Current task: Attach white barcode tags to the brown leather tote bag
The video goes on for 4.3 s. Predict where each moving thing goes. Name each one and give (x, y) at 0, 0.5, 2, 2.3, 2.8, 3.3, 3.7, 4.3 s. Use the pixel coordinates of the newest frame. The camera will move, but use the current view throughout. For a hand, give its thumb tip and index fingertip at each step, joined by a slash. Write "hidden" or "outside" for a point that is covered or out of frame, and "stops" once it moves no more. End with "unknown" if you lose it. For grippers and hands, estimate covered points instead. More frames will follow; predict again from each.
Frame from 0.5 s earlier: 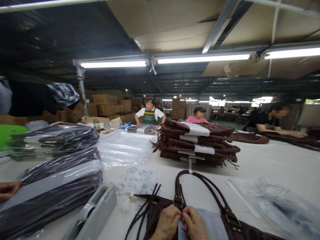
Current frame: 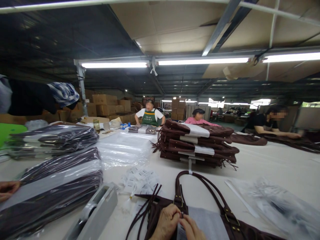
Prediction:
grey paper hang tag: (181, 232) outside hidden hidden hidden hidden outside outside
white barcode tag in clear sleeve: hidden hidden outside outside outside (254, 210) (196, 202) (197, 214)

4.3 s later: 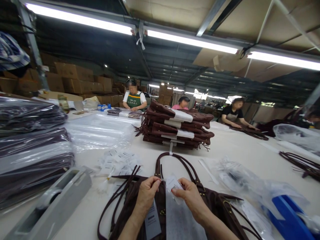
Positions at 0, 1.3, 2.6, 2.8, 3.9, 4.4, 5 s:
white barcode tag in clear sleeve: (174, 187) (183, 214) (189, 202) (190, 197) (186, 195) stops
left hand: (160, 180)/(161, 184) (153, 181)/(153, 185) (155, 187)/(156, 187) (150, 179)/(153, 176) (157, 178)/(155, 178) stops
right hand: (175, 191)/(175, 189) (183, 215)/(185, 213) (162, 186)/(161, 192) (165, 180)/(164, 186) (162, 175)/(162, 180) (162, 178)/(160, 180) (162, 180)/(160, 182)

